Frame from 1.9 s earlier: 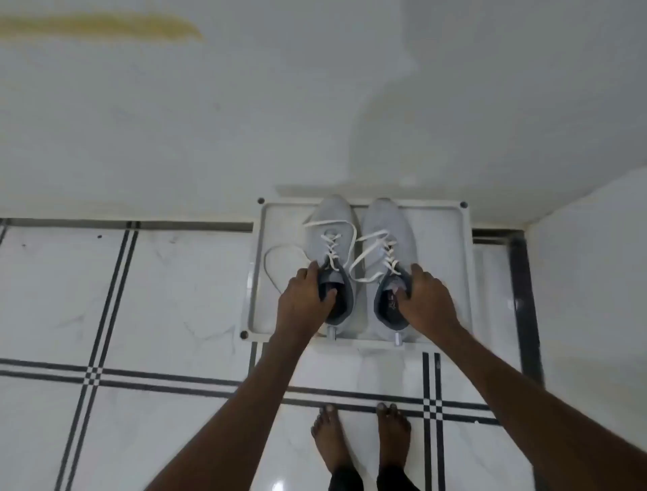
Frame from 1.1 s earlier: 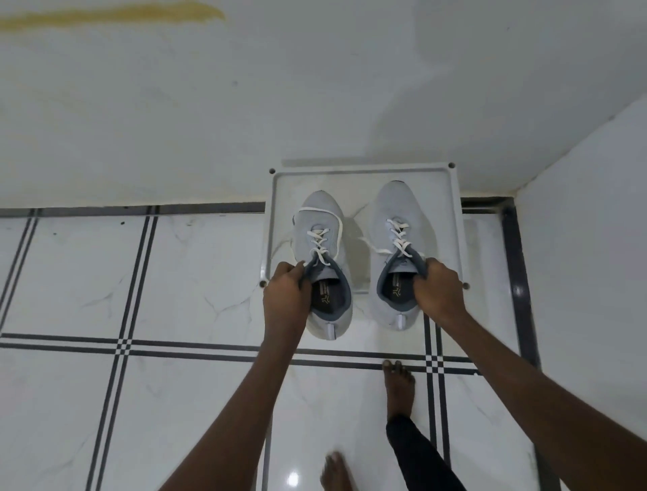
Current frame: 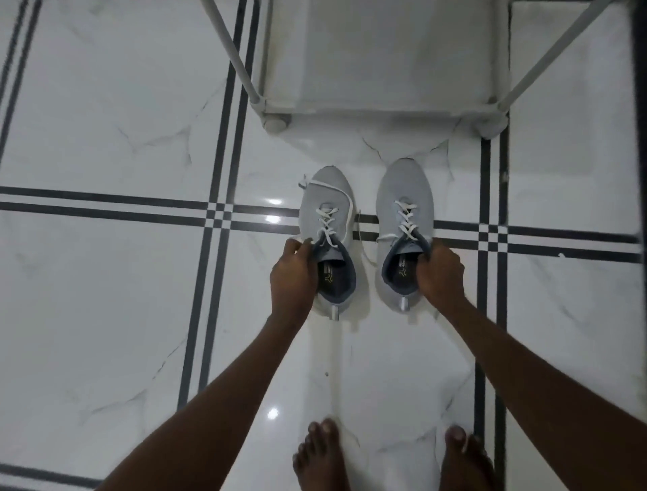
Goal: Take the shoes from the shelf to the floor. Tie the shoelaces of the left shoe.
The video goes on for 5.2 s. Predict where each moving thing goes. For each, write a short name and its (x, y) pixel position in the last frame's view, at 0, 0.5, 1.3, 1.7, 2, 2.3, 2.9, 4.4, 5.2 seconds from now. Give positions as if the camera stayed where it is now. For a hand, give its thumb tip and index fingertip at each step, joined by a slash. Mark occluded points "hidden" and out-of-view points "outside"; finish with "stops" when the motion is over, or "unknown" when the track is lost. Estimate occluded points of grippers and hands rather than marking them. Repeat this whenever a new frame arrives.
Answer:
grey sneaker with white laces: (330, 241) (292, 233) (287, 233) (283, 229) (274, 233) (276, 233) stops
left hand: (312, 254)/(310, 243) (282, 243)/(277, 233) (274, 218)/(264, 220) (253, 218)/(248, 207) (245, 216)/(240, 216) (265, 241)/(260, 234) (243, 241)/(257, 240) (272, 194)/(272, 203) (248, 209)/(248, 215)
right hand: (428, 258)/(430, 255) (334, 241)/(328, 221) (306, 222)/(309, 224) (319, 207)/(330, 214) (302, 221)/(306, 215) (296, 229)/(300, 230) (326, 228)/(323, 229) (274, 194)/(278, 203) (290, 189)/(287, 188)

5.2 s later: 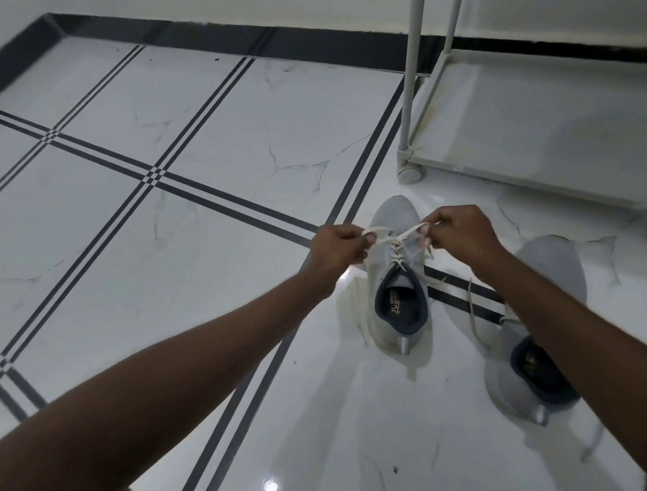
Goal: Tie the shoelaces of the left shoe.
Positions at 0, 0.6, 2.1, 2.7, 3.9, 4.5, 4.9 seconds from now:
left hand: (374, 238)/(370, 244) (347, 250)/(347, 258) (351, 258)/(348, 266) (388, 227)/(399, 226) (399, 256)/(398, 255) (385, 264)/(374, 266) (356, 278)/(355, 277)
right hand: (424, 231)/(421, 230) (478, 220)/(468, 229) (446, 274)/(448, 280) (408, 245)/(400, 241) (410, 254)/(399, 253) (424, 263)/(424, 270) (432, 280)/(440, 288)

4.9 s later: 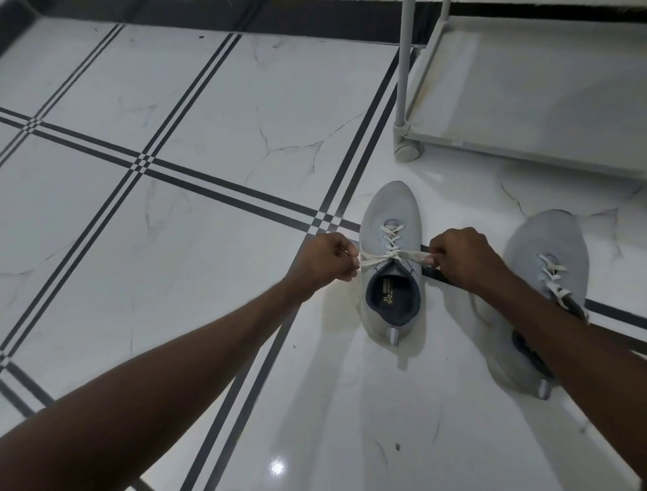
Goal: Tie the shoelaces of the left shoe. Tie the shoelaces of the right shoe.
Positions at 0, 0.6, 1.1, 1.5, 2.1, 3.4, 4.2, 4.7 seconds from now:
grey sneaker with white laces: (392, 261) (390, 264) (389, 270) (387, 267) (388, 273) (409, 269) stops
grey sneaker with white laces: (547, 298) (547, 298) (547, 298) (547, 298) (547, 298) (559, 309) (549, 304) (568, 303)
left hand: (353, 261)/(352, 260) (351, 264)/(346, 277) (372, 255)/(364, 232) (380, 267)/(369, 259) (373, 257)/(355, 266) (535, 291)/(513, 301) (516, 252)/(523, 259) (605, 282)/(595, 290)
right hand: (431, 260)/(440, 267) (442, 257)/(448, 264) (413, 263)/(410, 242) (401, 261)/(401, 256) (416, 271)/(426, 264) (579, 314)/(586, 332) (608, 305)/(583, 300) (617, 231)/(617, 210)

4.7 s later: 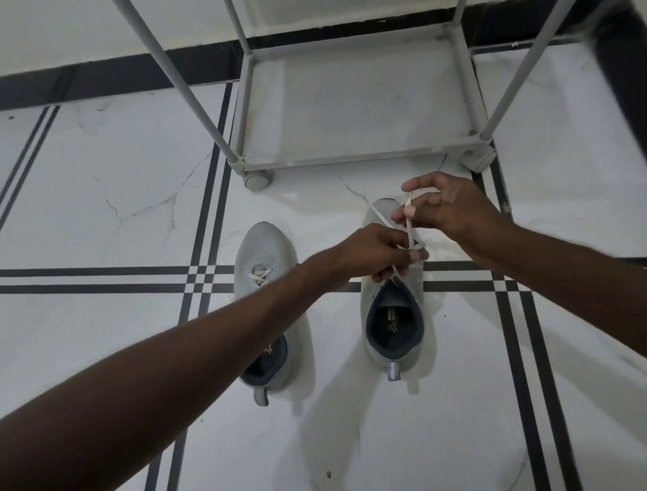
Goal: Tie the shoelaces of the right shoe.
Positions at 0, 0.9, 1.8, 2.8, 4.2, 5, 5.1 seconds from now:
left hand: (417, 254)/(417, 262) (380, 232)/(386, 228) (381, 262)/(374, 264) (354, 286)/(353, 291) (393, 260)/(396, 258) (392, 260)/(396, 262) (392, 261)/(399, 264)
right hand: (408, 210)/(404, 191) (393, 240)/(385, 241) (408, 280)/(417, 289) (421, 278)/(427, 288) (411, 260)/(396, 247) (403, 271)/(406, 258) (404, 271)/(404, 259)

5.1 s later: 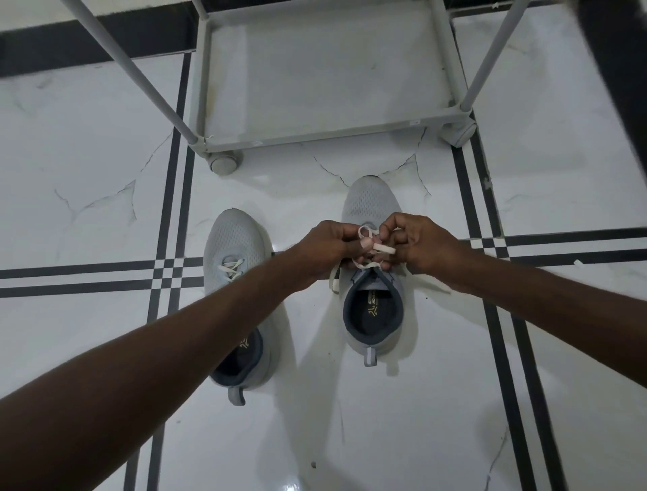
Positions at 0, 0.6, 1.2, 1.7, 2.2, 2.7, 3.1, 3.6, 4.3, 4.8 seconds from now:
left hand: (369, 245)/(377, 247) (373, 249)/(372, 243) (367, 248)/(365, 244) (372, 242)/(368, 240) (359, 245)/(356, 240) (326, 263)/(329, 265) (323, 275)/(330, 280) (358, 258)/(337, 223) (362, 279)/(349, 277) (277, 273)/(237, 229)
right hand: (381, 255)/(381, 242) (383, 253)/(378, 245) (381, 252)/(378, 246) (391, 250)/(372, 244) (383, 248)/(384, 251) (412, 258)/(419, 261) (416, 258)/(420, 262) (416, 253)/(409, 225) (404, 267)/(405, 266) (394, 287)/(411, 294)

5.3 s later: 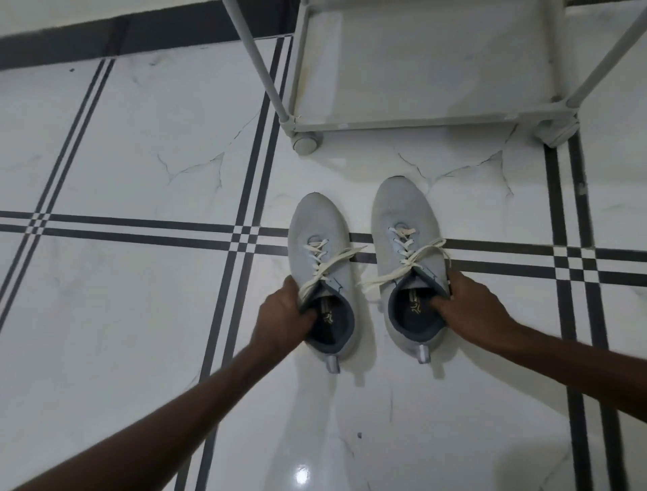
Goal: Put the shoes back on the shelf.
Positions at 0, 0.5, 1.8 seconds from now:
grey sneaker with white laces: (323, 277) (317, 239) hidden
grey sneaker with white laces: (411, 265) (413, 228) hidden
left hand: (311, 310)/(300, 293) (299, 285)/(290, 270) unknown
right hand: (431, 300)/(438, 287) (464, 270)/(473, 274) unknown

